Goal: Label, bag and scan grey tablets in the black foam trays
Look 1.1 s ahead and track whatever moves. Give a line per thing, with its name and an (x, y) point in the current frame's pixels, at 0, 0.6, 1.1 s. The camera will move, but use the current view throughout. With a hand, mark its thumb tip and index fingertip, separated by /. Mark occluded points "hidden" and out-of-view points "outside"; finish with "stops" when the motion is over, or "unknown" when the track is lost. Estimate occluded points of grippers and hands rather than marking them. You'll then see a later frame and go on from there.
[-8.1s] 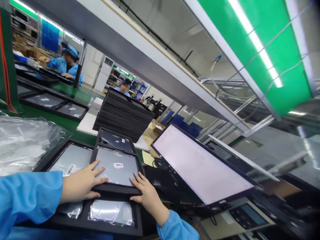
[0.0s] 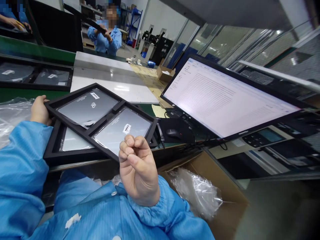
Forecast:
right hand: (127, 157)/(137, 148) (130, 154)/(140, 148) (131, 150)/(140, 145)

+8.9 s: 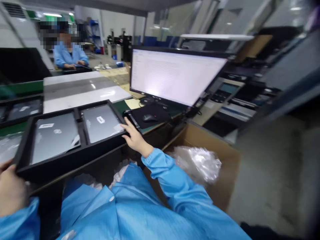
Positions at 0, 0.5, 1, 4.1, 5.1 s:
black foam tray with two grey tablets: (78, 132) (79, 139) (79, 139) (48, 116) (82, 129)

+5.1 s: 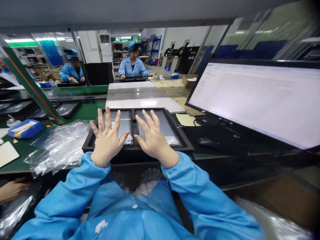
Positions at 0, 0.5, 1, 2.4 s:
left hand: (131, 132)/(120, 112) (90, 118)/(109, 112) (90, 119)/(108, 112) (90, 116)/(107, 113)
right hand: (135, 134)/(135, 117) (174, 116)/(150, 118) (178, 116)/(159, 119) (185, 114)/(161, 115)

